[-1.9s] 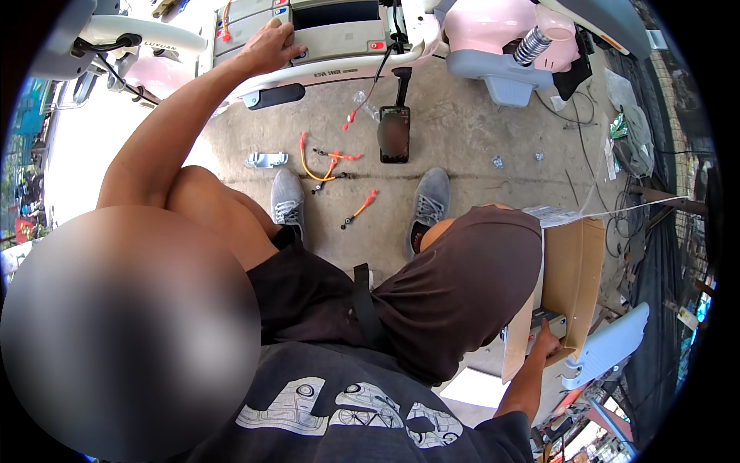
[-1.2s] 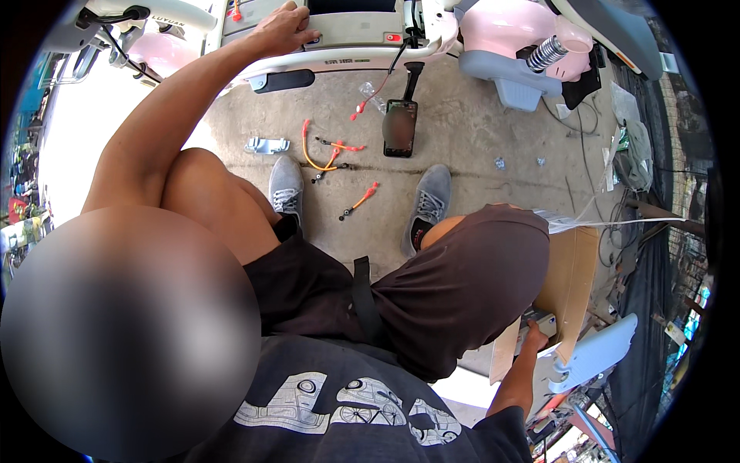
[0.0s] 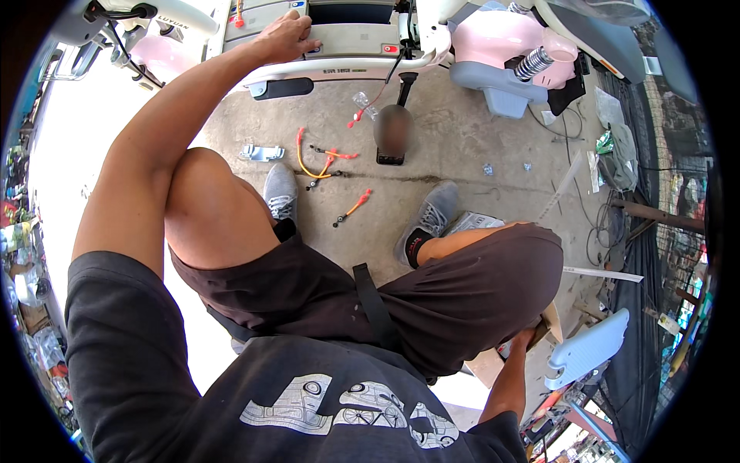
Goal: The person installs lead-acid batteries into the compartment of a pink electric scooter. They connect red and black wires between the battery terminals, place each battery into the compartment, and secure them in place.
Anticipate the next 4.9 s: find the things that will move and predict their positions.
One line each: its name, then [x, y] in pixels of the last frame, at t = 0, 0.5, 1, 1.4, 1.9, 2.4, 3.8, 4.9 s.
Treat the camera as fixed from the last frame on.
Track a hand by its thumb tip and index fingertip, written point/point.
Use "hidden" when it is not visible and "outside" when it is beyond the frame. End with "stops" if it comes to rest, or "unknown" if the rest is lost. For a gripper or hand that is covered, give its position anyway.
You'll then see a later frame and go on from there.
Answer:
grey and dark blue 12V battery: [517, 339] [525, 339] [524, 337] [525, 336] hidden hidden [488, 180] [411, 144]
open cardboard box: [520, 338] [525, 340] [522, 338] [521, 338] [523, 343] [520, 353] [464, 383] [464, 383]
left hand: [318, 41]/[301, 35] [323, 41]/[305, 36] [317, 41]/[299, 36] [316, 41]/[299, 37] [319, 42]/[303, 35] [334, 30]/[314, 29] [430, 143]/[491, 138] [347, 119]/[437, 109]
right hand: [512, 318]/[524, 322] [511, 321]/[520, 321] [511, 319]/[521, 323] [513, 313]/[523, 321] [515, 312]/[520, 322] [520, 311]/[528, 310] [501, 204]/[546, 123] [363, 114]/[441, 55]

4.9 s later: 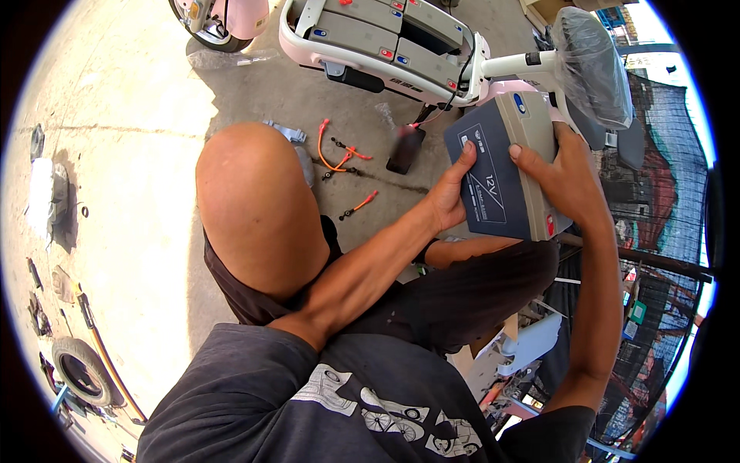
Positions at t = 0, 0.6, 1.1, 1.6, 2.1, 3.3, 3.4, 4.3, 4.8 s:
grey and dark blue 12V battery: [506, 169] [502, 158] [501, 155] [500, 158] [480, 135] [440, 63] [433, 58] [412, 11] [423, 24]
left hand: [466, 138]/[502, 148] [463, 132]/[499, 142] [463, 131]/[496, 139] [463, 132]/[490, 143] [440, 119]/[469, 129] [405, 56]/[414, 64] [398, 56]/[405, 63] [388, 22]/outside [389, 35]/outside
right hand: [517, 150]/[539, 129] [513, 138]/[535, 120] [511, 133]/[532, 133] [516, 134]/[526, 132] [498, 123]/[508, 104] [456, 56]/[472, 47] [448, 51]/[465, 43] [414, 38]/outside [449, 27]/[460, 10]

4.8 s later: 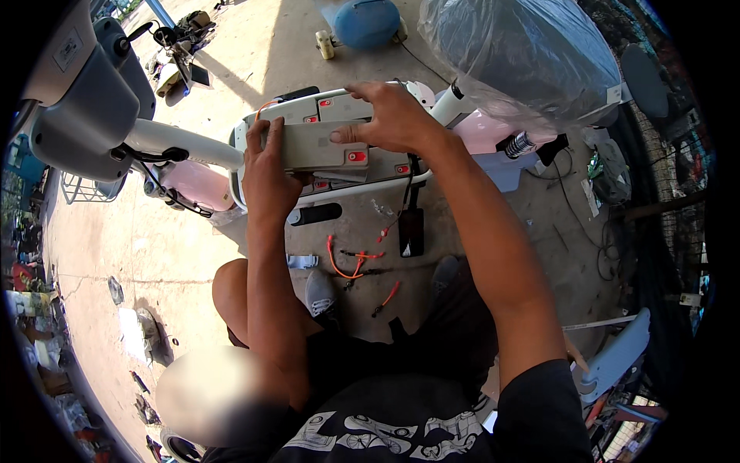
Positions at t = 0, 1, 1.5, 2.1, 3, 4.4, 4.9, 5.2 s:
black power cable with red terminal cap: [410, 168] [410, 168] [410, 168] [424, 148] [421, 144] stops
right hand: [341, 137]/[352, 94] [366, 172]/[374, 132] [370, 147]/[381, 128] [387, 110]/[389, 114] [397, 106]/[398, 119] [414, 111]/[420, 117] [408, 116]/[414, 122] [403, 121]/[409, 126]

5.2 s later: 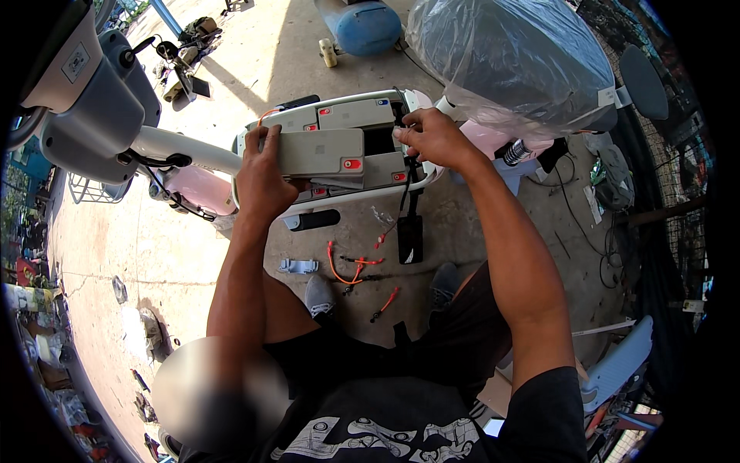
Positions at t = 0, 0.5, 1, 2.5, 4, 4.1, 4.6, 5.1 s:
grey and dark blue 12V battery: [319, 155] [320, 156] [320, 155] [328, 138] [342, 145] stops
left hand: [298, 185]/[276, 125] [299, 184]/[277, 124] [300, 187]/[280, 124] [331, 162]/[301, 123] [305, 119]/[301, 135] [301, 118]/[299, 137] [290, 119]/[305, 134] [332, 210]/[308, 127]
right hand: [396, 129]/[402, 134] [399, 131]/[407, 134] [357, 165]/[358, 125] [305, 197]/[333, 175] [319, 179]/[334, 181] [318, 180]/[333, 184] [317, 179]/[335, 187] [315, 176]/[337, 181]

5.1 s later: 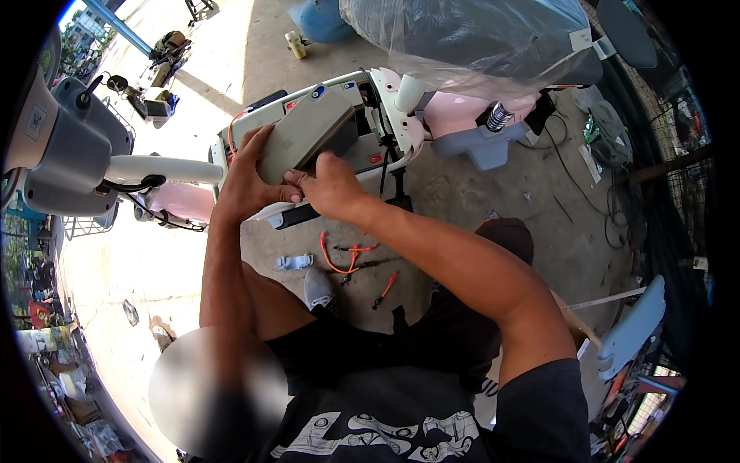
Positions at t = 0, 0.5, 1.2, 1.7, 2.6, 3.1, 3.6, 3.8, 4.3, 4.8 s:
left hand: [305, 204]/[272, 125] [296, 186]/[273, 122] [292, 182]/[277, 120] [283, 172]/[276, 111] stops
right hand: [285, 173]/[311, 173] [286, 173]/[310, 172] [306, 155]/[327, 155] [329, 126]/[362, 119] [338, 124]/[362, 124] [365, 108]/[365, 105] [372, 102]/[373, 93] [365, 106]/[365, 100] [365, 110]/[364, 101] [362, 109]/[364, 106]

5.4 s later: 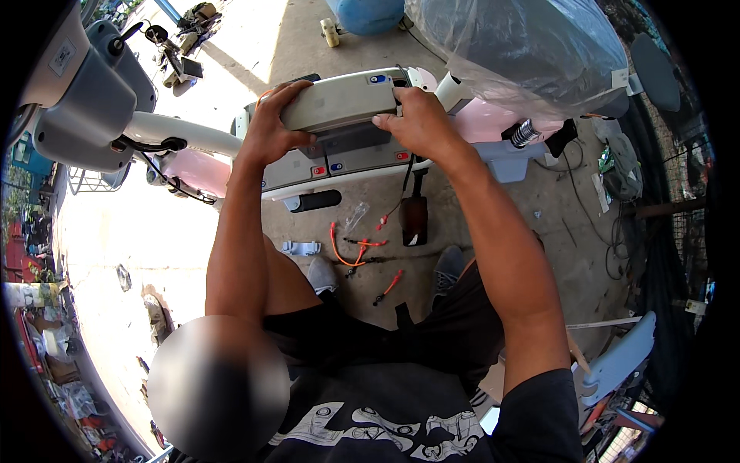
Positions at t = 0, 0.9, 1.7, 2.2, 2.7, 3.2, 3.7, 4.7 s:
black power cable with red terminal cap: [412, 160] [412, 160] [426, 128] [424, 129] [421, 130] [421, 131] [418, 128] [415, 107]
left hand: [309, 143]/[310, 87] [308, 146]/[310, 87] [305, 146]/[309, 87] [305, 145]/[310, 87] [305, 146]/[309, 86] [306, 143]/[304, 86] [305, 143]/[297, 87] [292, 97]/[300, 91]
right hand: [376, 118]/[389, 108] [397, 108]/[399, 97] [422, 100]/[429, 88] [422, 101]/[431, 87] [417, 99]/[422, 87] [410, 97]/[415, 82] [420, 85]/[428, 85] [365, 88]/[375, 85]

